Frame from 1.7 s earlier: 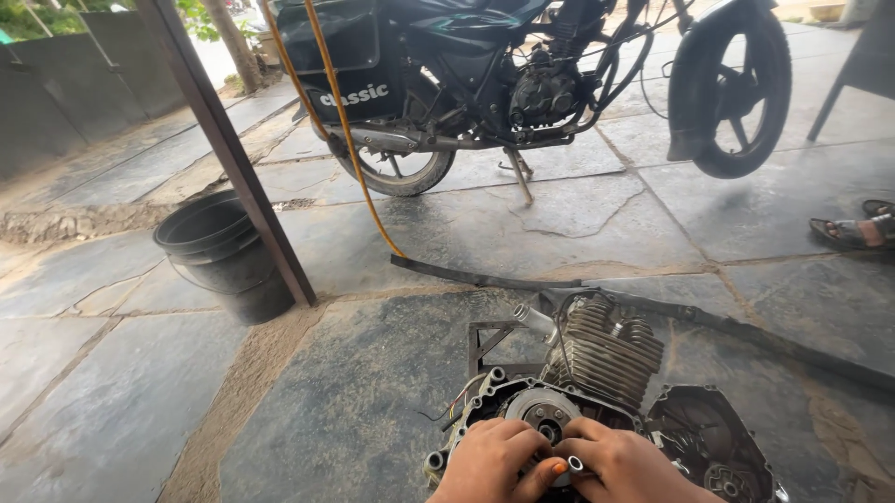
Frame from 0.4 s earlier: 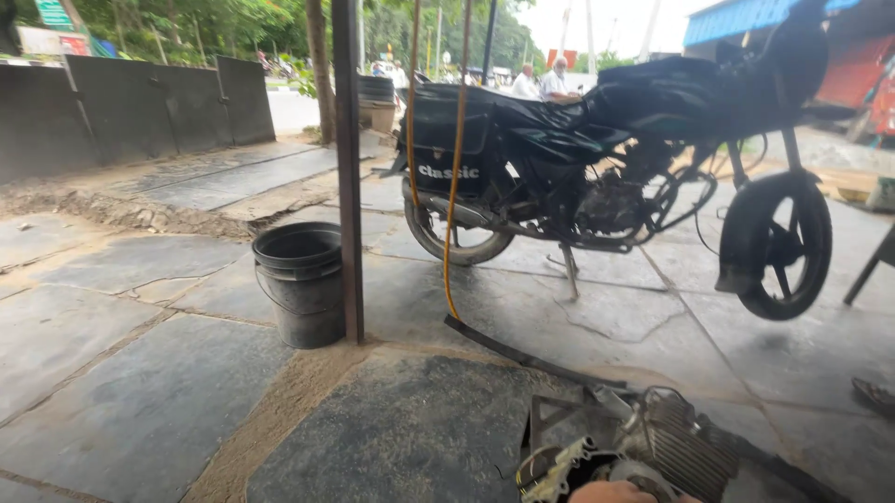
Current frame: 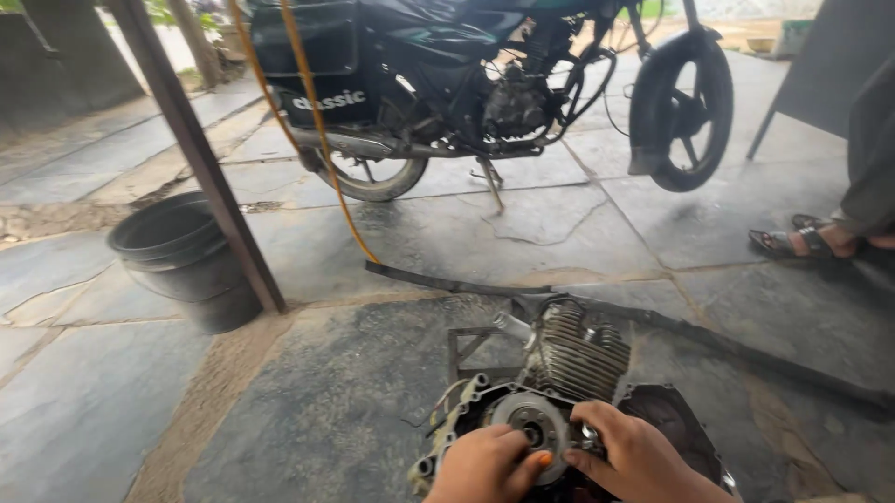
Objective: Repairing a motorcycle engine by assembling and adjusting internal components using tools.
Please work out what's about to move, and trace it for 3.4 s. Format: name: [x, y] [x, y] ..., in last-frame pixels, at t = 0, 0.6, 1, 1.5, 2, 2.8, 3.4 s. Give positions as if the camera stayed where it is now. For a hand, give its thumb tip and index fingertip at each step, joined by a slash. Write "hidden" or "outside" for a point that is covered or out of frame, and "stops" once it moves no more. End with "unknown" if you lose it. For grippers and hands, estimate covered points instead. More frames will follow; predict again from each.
silver ring spanner: [589, 439] [601, 412] [566, 419] [560, 420] [597, 362] [631, 421] [573, 441]
left hand: [543, 463]/[518, 460] [542, 469]/[517, 456] [544, 446]/[527, 415] [542, 447]/[524, 421] [543, 446]/[524, 427] [538, 445]/[516, 436] [540, 450]/[515, 443]
right hand: [570, 450]/[571, 412] [584, 407]/[585, 405] [558, 417]/[560, 414] [543, 407]/[552, 411] [528, 401]/[546, 390] [577, 416]/[569, 400] [590, 486]/[562, 424]

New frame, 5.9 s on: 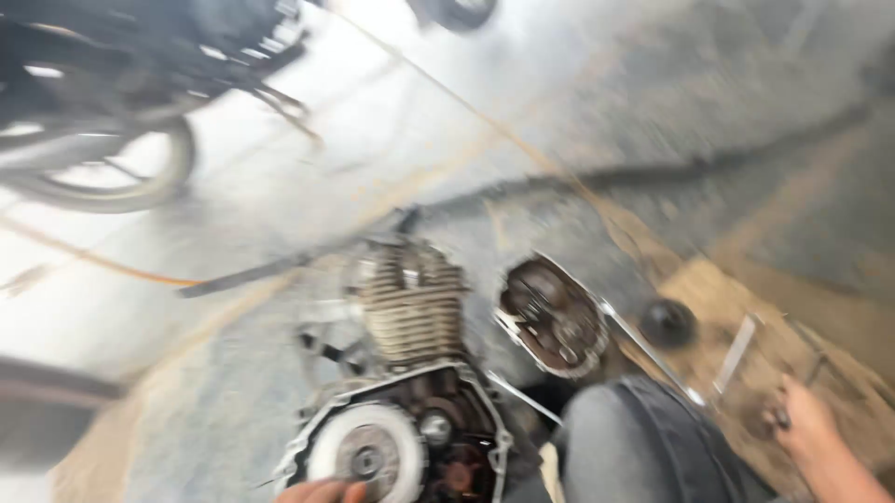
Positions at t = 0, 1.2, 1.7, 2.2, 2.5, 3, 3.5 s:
T-handle socket wrench: [808, 377] [506, 284] [351, 383] [333, 394] [328, 403] [341, 414] [339, 364]
left hand: [365, 475]/[344, 480] [379, 464]/[363, 461] [363, 461]/[351, 461] [376, 465]/[360, 463] [375, 472]/[361, 470] [399, 452]/[367, 415] [368, 425]/[344, 404]
right hand: [780, 367]/[773, 374] [648, 143]/[551, 211] [401, 291]/[299, 284] [353, 278]/[277, 274] [306, 338]/[284, 252] [282, 332]/[363, 318] [357, 364]/[325, 298]

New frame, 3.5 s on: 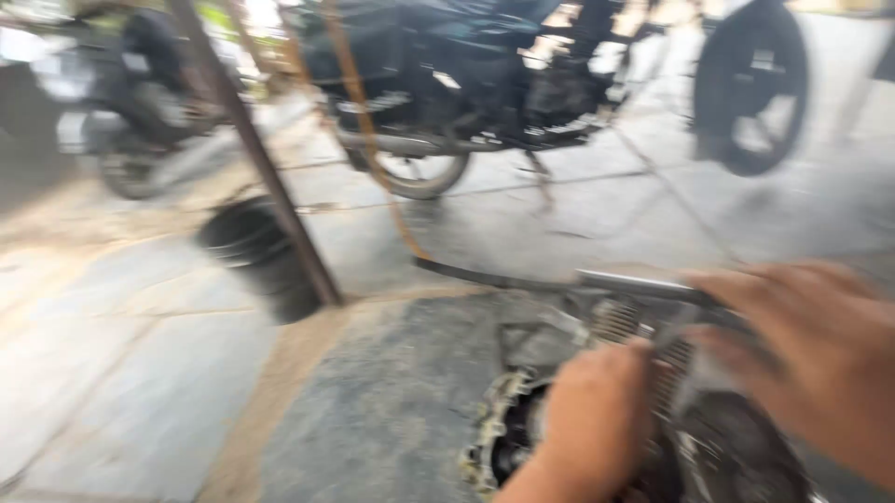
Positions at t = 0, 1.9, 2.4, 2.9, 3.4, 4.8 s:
T-handle socket wrench: [671, 319] [711, 321] [723, 322] [767, 293] [745, 312] [758, 316]
left hand: [649, 376]/[640, 352] [683, 372]/[690, 327] [688, 369]/[692, 338] [662, 369]/[674, 340] [668, 364]/[663, 338] [676, 363]/[684, 354]

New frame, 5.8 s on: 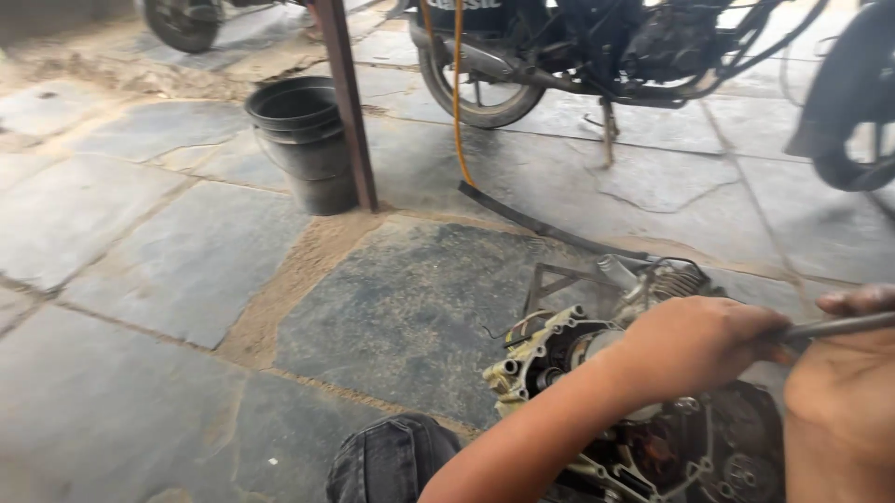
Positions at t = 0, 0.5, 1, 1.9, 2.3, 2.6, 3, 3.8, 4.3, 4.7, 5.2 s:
T-handle socket wrench: [811, 330] [770, 291] [787, 307] [783, 322] [783, 329] [794, 325] [790, 325] [789, 338] [793, 338] [780, 345] [775, 344]
left hand: [782, 358]/[779, 336] [748, 321]/[749, 302] [741, 337]/[732, 318] [744, 347]/[773, 310] [740, 353]/[747, 341] [742, 353]/[766, 321] [755, 347]/[769, 310] [707, 360]/[757, 340] [744, 351]/[762, 327] [753, 364]/[747, 331] [731, 362]/[736, 341]
right hand: [885, 305]/[881, 340] [879, 282]/[817, 281] outside/[865, 311] [886, 312]/[831, 285] [893, 314]/[831, 291] outside/[836, 283] outside/[834, 285] [872, 329]/[858, 310] outside/[859, 289] [889, 289]/[850, 282] [879, 292]/[838, 288]

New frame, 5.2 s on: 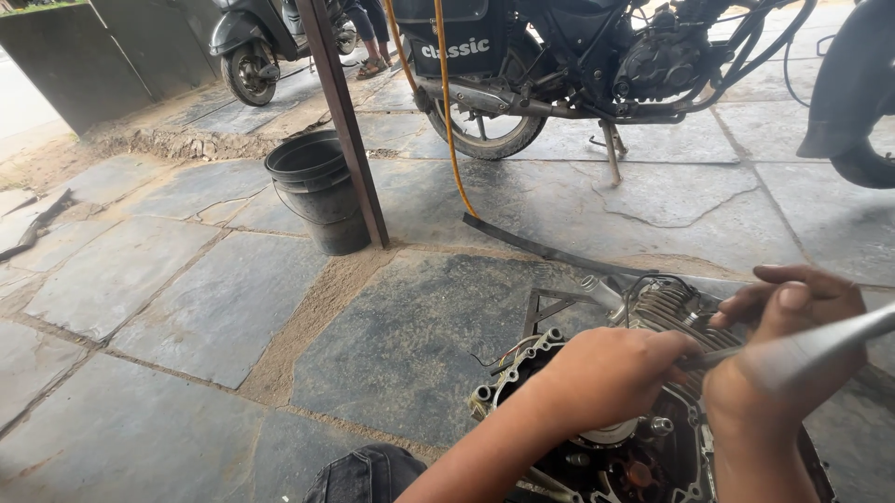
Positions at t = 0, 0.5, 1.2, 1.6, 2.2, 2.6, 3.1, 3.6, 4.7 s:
T-handle socket wrench: [716, 358] [724, 352] [727, 342] [700, 300] [682, 294] [688, 295] [695, 293] [707, 284] [695, 296]
left hand: [681, 378]/[688, 356] [694, 373]/[694, 349] [656, 369]/[670, 347] [648, 333]/[653, 314] [628, 339]/[636, 325] [622, 340]/[641, 322] [626, 342]/[643, 324] [624, 343]/[637, 325] [661, 338]/[665, 322]
right hand: [794, 299]/[771, 296] [793, 281]/[770, 287] [831, 274]/[802, 272] [716, 279]/[736, 254] [654, 276]/[674, 278] [646, 280]/[670, 281] [659, 282]/[679, 282] [659, 284]/[680, 283] [669, 291]/[662, 287]

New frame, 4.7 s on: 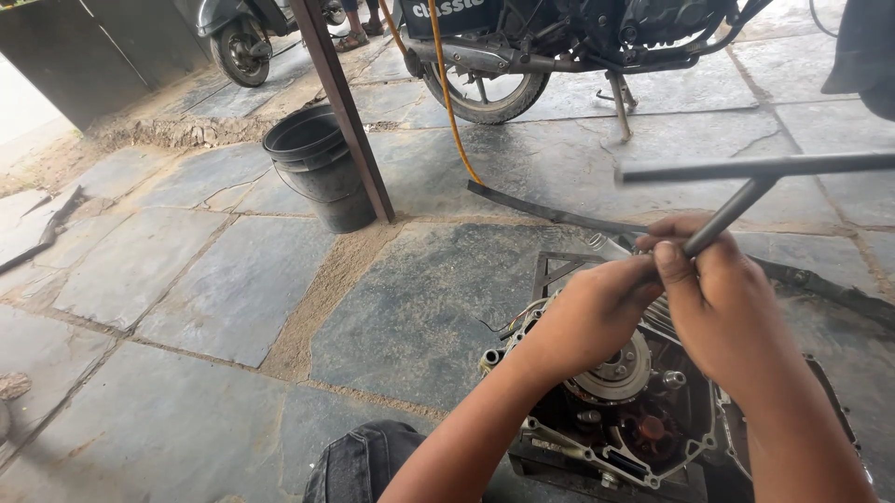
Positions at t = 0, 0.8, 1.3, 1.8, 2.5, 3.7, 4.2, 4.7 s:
T-handle socket wrench: [695, 243] [676, 250] [729, 238] [748, 278] [767, 280] [757, 307] [759, 299] [804, 329]
left hand: [660, 289]/[664, 272] [651, 282]/[636, 281] [674, 285]/[684, 254] [675, 305]/[681, 272] [688, 318]/[706, 276] [716, 312]/[726, 304] [719, 336]/[717, 303] [740, 353]/[756, 314]
right hand: [666, 239]/[661, 236] [638, 256]/[651, 218] [702, 227]/[699, 205] [705, 225]/[756, 197] [733, 233]/[796, 217] unknown

